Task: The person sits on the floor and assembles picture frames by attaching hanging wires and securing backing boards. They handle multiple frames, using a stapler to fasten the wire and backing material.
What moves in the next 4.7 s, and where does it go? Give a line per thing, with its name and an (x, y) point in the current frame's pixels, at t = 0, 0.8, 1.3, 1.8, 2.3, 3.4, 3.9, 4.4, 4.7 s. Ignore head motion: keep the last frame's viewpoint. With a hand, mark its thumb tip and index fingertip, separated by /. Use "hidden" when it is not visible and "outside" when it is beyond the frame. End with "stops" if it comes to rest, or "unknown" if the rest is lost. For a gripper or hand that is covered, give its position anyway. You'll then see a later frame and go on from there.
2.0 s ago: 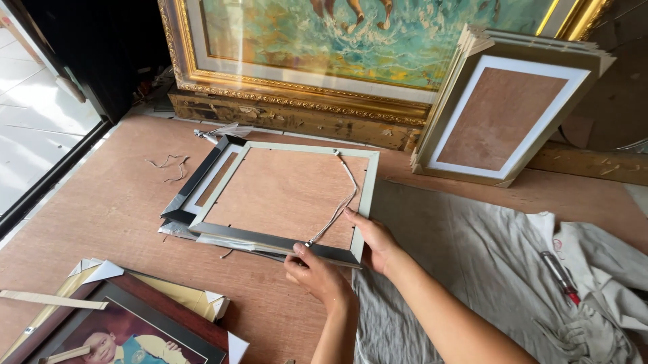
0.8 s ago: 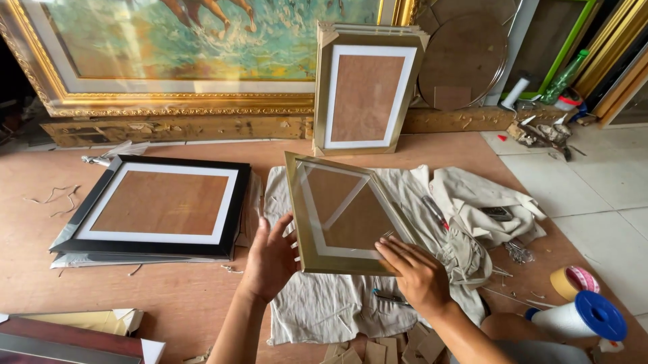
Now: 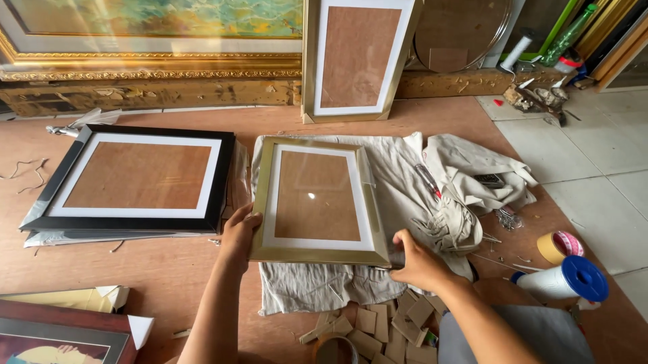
clear plastic wrap strip: (371, 197) (375, 200) (364, 207) (355, 216) (347, 233) (367, 227) (343, 238) (345, 229) (342, 232)
left hand: (262, 213)/(255, 202) (274, 231)/(265, 220) (298, 224)/(295, 226) (342, 252)/(351, 254) (340, 224)/(354, 251) (352, 250)/(351, 247) (347, 238)/(340, 235) (339, 235)/(339, 221) (333, 229)/(333, 228)
right hand: (392, 278)/(395, 243) (385, 244)/(389, 253) (369, 233)/(369, 243) (350, 228)/(332, 245) (401, 206)/(400, 233) (351, 225)/(354, 245) (342, 236)/(343, 226) (352, 231)/(349, 212) (351, 237)/(347, 219)

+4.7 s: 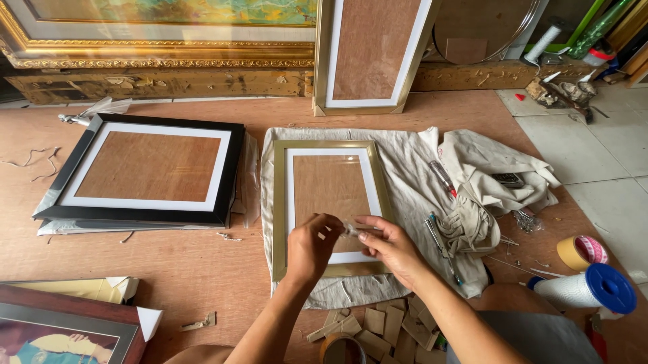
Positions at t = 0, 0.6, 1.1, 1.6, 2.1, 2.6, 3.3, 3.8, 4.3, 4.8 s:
gold picture frame with white mat: (330, 202) (330, 202) (330, 202) (332, 207) (339, 216) (353, 176) (314, 233) (328, 258) (326, 283) (325, 263)
clear plastic wrap strip: (350, 230) (376, 235) (242, 250) (91, 267) stops
left hand: (341, 228)/(342, 227) (351, 234)/(347, 235) (356, 251)/(347, 243) (281, 211)/(264, 216) (282, 207)/(275, 220) (298, 164)/(290, 163) (304, 207)/(297, 201) (417, 199)/(375, 204) (416, 235)/(375, 233) (419, 218)/(373, 214)
right hand: (359, 237)/(356, 218) (362, 224)/(365, 226) (365, 228)/(363, 197) (390, 218)/(398, 212) (394, 209)/(398, 216) (404, 221)/(392, 216) (392, 238)/(389, 231) (396, 281)/(404, 264) (400, 348)/(401, 311) (430, 278)/(421, 270)

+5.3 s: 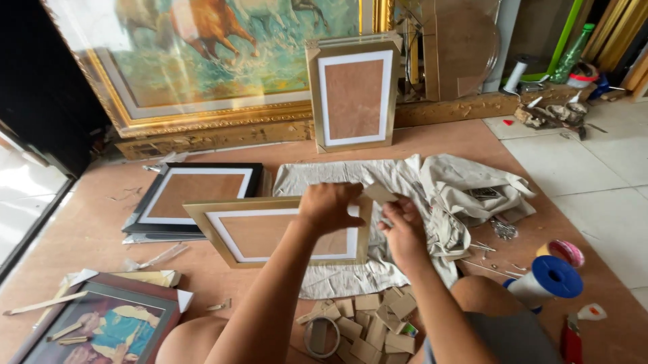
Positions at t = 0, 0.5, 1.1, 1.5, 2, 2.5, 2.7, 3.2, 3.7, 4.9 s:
cardboard corner protector: (380, 194) (394, 204) (363, 201) (402, 217) (367, 202) stops
left hand: (367, 228)/(354, 203) (360, 207)/(366, 191) (356, 171)/(358, 202) (359, 173)/(362, 193) (357, 170)/(358, 197) (362, 210)/(357, 196) (364, 207)/(356, 197) stops
right hand: (387, 204)/(392, 197) (399, 207)/(401, 201) (365, 198)/(374, 215) (407, 206)/(406, 204) (375, 209)/(381, 201) (371, 212)/(378, 204) (373, 211)/(379, 203) (372, 211)/(379, 203) (373, 210)/(379, 203) (375, 209)/(374, 209)

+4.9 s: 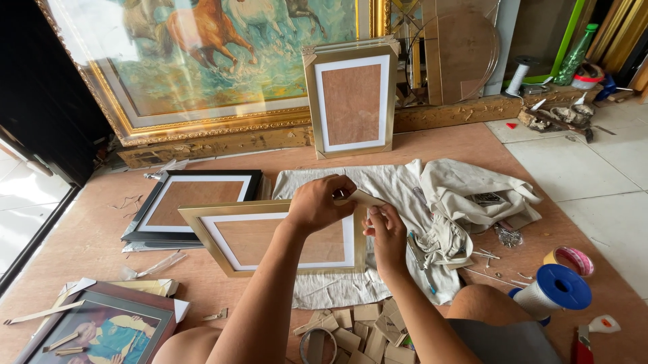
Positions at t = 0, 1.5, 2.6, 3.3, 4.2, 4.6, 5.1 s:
gold picture frame with white mat: (278, 239) (280, 237) (278, 238) (276, 234) (268, 240) (256, 262) (267, 275)
cardboard corner protector: (363, 199) (362, 198) (359, 200) (357, 194) (362, 218) (367, 259) (369, 286)
metal and teal stapler: (417, 253) (417, 253) (417, 253) (409, 242) (397, 205) (383, 252) (385, 281)
left hand: (356, 205)/(352, 196) (355, 204)/(351, 195) (359, 206)/(355, 194) (356, 200)/(353, 198) (361, 226)/(358, 214) (365, 260)/(358, 253) (358, 280)/(359, 279)
right hand: (371, 211)/(370, 211) (354, 232)/(372, 210) (363, 211)/(373, 198) (399, 249)/(407, 235) (385, 207)/(379, 204) (375, 268)/(363, 237) (375, 299)/(363, 260)

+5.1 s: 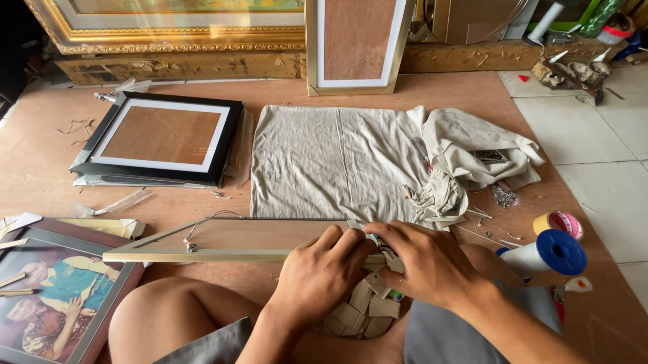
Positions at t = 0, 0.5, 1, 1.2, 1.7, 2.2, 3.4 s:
gold picture frame with white mat: (248, 241) (251, 243) (250, 244) (243, 241) (252, 203) (253, 207) (264, 207)
cardboard corner protector: (373, 260) (374, 268) (372, 268) (367, 262) (373, 215) (371, 212) (368, 196)
metal and teal stapler: (386, 251) (383, 259) (384, 263) (385, 248) (416, 212) (410, 200) (400, 206)
left hand: (360, 252)/(361, 251) (363, 262)/(366, 255) (359, 270)/(365, 258) (352, 270)/(361, 260) (368, 224)/(357, 212) (368, 218)/(357, 206) (369, 194)/(364, 183)
right hand: (375, 272)/(366, 228) (367, 280)/(371, 243) (364, 281)/(368, 250) (371, 279)/(362, 242) (391, 218)/(382, 206) (383, 208)/(382, 198) (381, 197)/(377, 188)

